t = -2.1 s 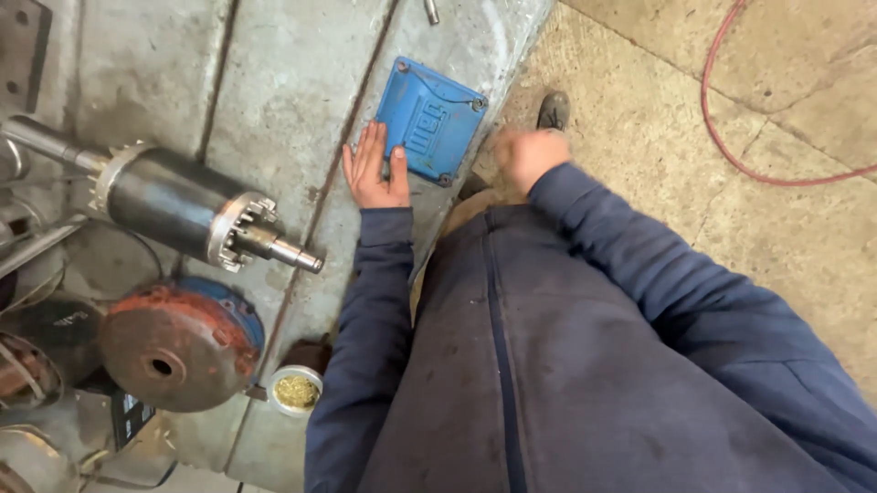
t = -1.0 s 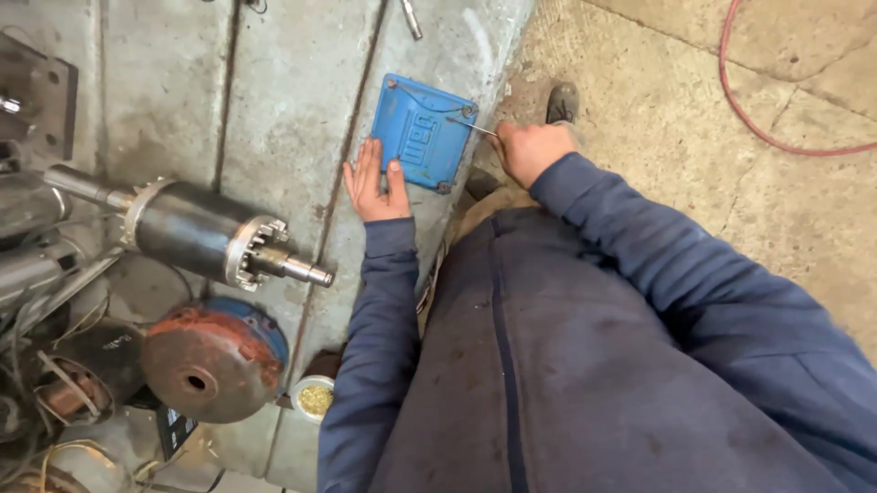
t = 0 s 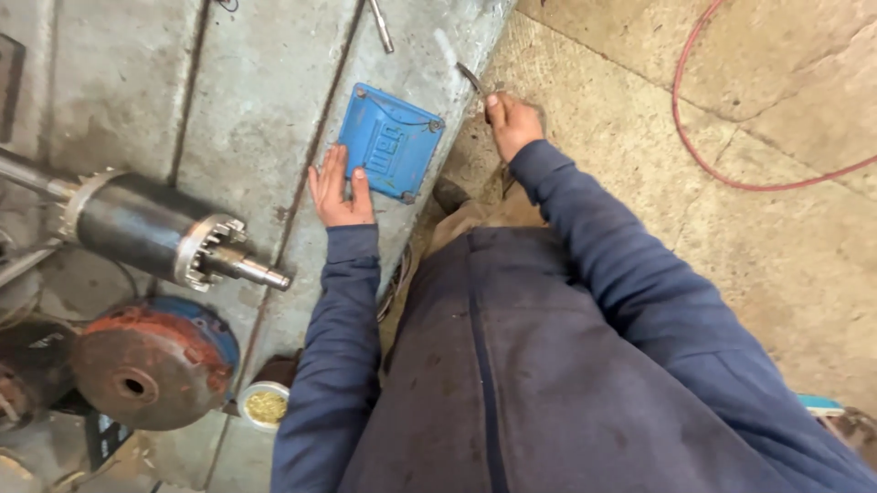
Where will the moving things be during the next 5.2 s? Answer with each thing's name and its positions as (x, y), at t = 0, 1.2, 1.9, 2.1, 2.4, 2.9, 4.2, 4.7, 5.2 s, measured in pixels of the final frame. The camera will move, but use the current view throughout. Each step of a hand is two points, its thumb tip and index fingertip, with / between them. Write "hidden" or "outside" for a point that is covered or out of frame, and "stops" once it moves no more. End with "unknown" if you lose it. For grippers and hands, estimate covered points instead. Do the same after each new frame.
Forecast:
blue WEG terminal box cover: (388, 141) (400, 138) (398, 140) (398, 141) (398, 137) (401, 152) (408, 152) (405, 150) (406, 146)
small knife with dark handle: (482, 93) (493, 145) (473, 137) (473, 131) (475, 129) (461, 135) (452, 116) (468, 121) (474, 123)
left hand: (360, 170)/(344, 147) (371, 166)/(356, 144) (373, 167)/(359, 145) (373, 169)/(359, 146) (372, 167)/(358, 144) (370, 167)/(359, 151) (376, 162)/(369, 153) (374, 165)/(363, 151) (374, 165)/(363, 148)
right hand: (493, 100)/(493, 115) (502, 154)/(503, 141) (478, 145)/(478, 138) (478, 141)/(481, 134) (477, 140)/(481, 132) (464, 140)/(465, 132) (455, 123)/(462, 116) (474, 128)/(484, 125) (475, 130)/(484, 127)

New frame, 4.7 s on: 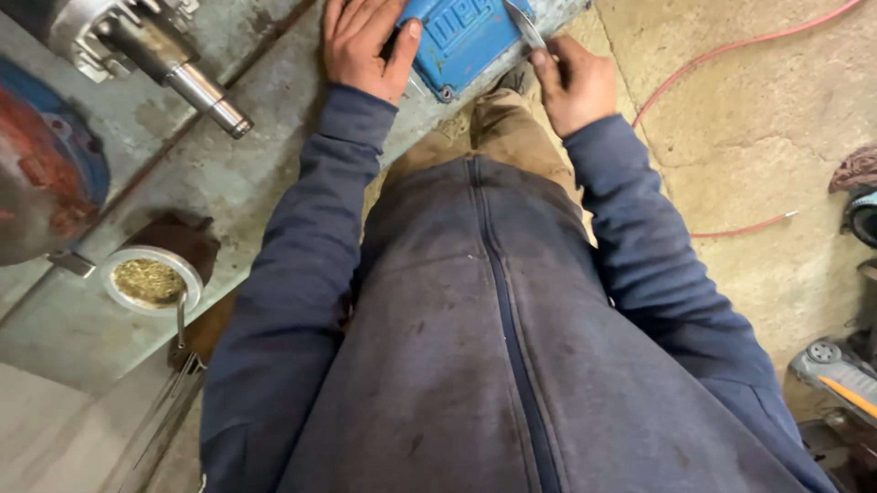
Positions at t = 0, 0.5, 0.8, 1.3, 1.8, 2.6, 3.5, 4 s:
blue WEG terminal box cover: (462, 27) (465, 22) (459, 22) (462, 22) (458, 15) (457, 1) (455, 2) (459, 8)
small knife with dark handle: (534, 40) (541, 47) (531, 46) (547, 23) (496, 76) (510, 58) (529, 55) (540, 59)
right hand: (537, 53)/(546, 57) (540, 56)/(546, 60) (535, 58)/(540, 62) (546, 33)/(552, 46) (501, 86)/(499, 104) (507, 74)/(491, 94) (532, 64)/(533, 83) (543, 64)/(545, 83)

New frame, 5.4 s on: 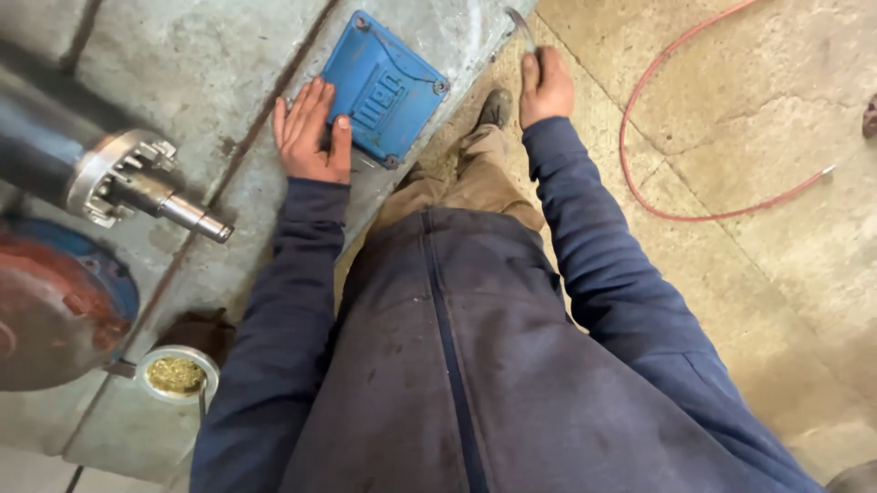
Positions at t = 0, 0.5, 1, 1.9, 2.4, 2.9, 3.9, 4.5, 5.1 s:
blue WEG terminal box cover: (381, 90) (385, 96) (378, 102) (373, 101) (367, 102) (374, 101) (377, 101) (374, 103) (375, 109)
small knife with dark handle: (530, 45) (505, 120) (461, 119) (456, 111) (449, 112) (546, 69) (462, 126) (447, 153) (571, 40)
right hand: (529, 58)/(535, 54) (518, 128)/(511, 113) (477, 130)/(458, 99) (467, 118)/(454, 100) (445, 111)/(426, 107) (544, 74)/(542, 44) (475, 134)/(463, 103) (436, 124)/(423, 99) (564, 51)/(571, 17)

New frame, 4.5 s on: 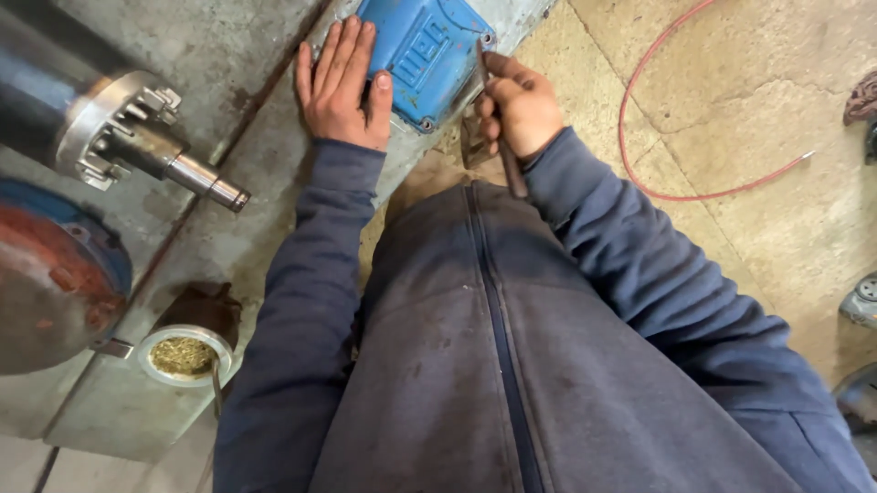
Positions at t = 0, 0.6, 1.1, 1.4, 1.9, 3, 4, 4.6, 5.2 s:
small knife with dark handle: (495, 116) (637, 4) (567, 114) (524, 121) (482, 123) (485, 113) (499, 88) (518, 74) (519, 98)
right hand: (489, 81)/(473, 51) (627, 15)/outside (560, 118)/(561, 97) (515, 111)/(511, 58) (477, 110)/(472, 67) (476, 117)/(471, 72) (501, 94)/(483, 51) (528, 76)/(491, 45) (527, 99)/(491, 71)

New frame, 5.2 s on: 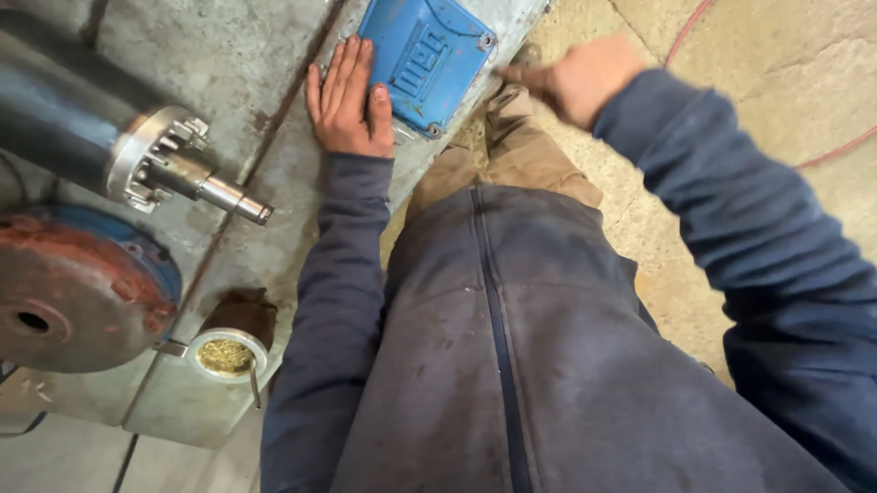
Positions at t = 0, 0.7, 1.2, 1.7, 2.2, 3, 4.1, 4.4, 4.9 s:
small knife with dark handle: (532, 86) (497, 123) (480, 158) (487, 149) (487, 141) (475, 142) (460, 143) (463, 142) (467, 153)
right hand: (540, 87)/(501, 64) (498, 138)/(467, 97) (485, 157)/(460, 118) (485, 154)/(460, 118) (489, 142)/(464, 103) (472, 134)/(448, 96) (471, 144)/(435, 105) (471, 145)/(435, 108) (474, 146)/(438, 112)

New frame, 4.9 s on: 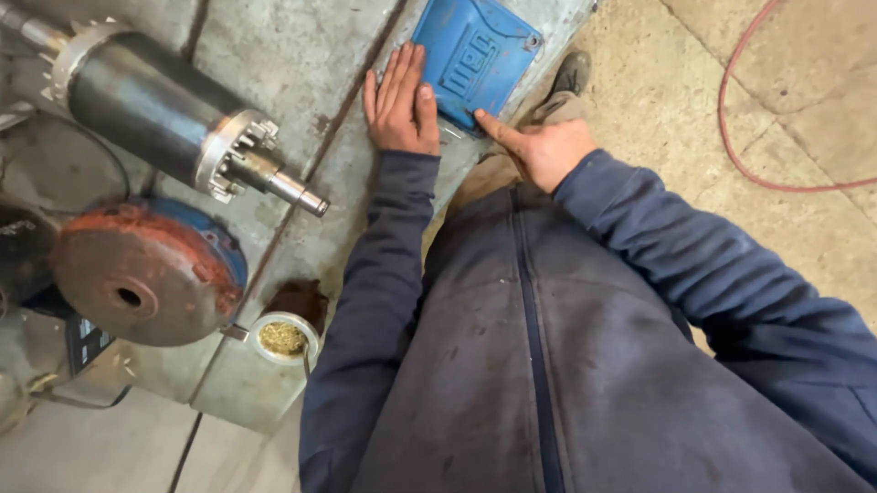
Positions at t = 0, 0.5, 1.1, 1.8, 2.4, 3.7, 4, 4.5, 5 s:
blue WEG terminal box cover: (473, 60) (466, 69) (467, 63) (467, 64) (465, 69) (478, 55) (479, 70) (510, 84) (521, 94)
small knife with dark handle: (507, 148) (502, 142) (493, 150) (485, 138) (502, 169) (640, 58) outside (760, 36) outside
left hand: (423, 89)/(417, 53) (421, 89)/(417, 54) (420, 89)/(415, 53) (419, 93)/(415, 56) (415, 93)/(415, 56) (414, 95)/(407, 56) (432, 87)/(416, 55) (491, 87)/(453, 58) (504, 95)/(464, 93)
right hand: (514, 142)/(480, 108) (499, 146)/(472, 109) (485, 153)/(470, 117) (483, 145)/(465, 110) (508, 162)/(473, 134) (628, 75)/(648, 19) (654, 19)/outside (750, 47)/(755, 21) outside/(699, 8)

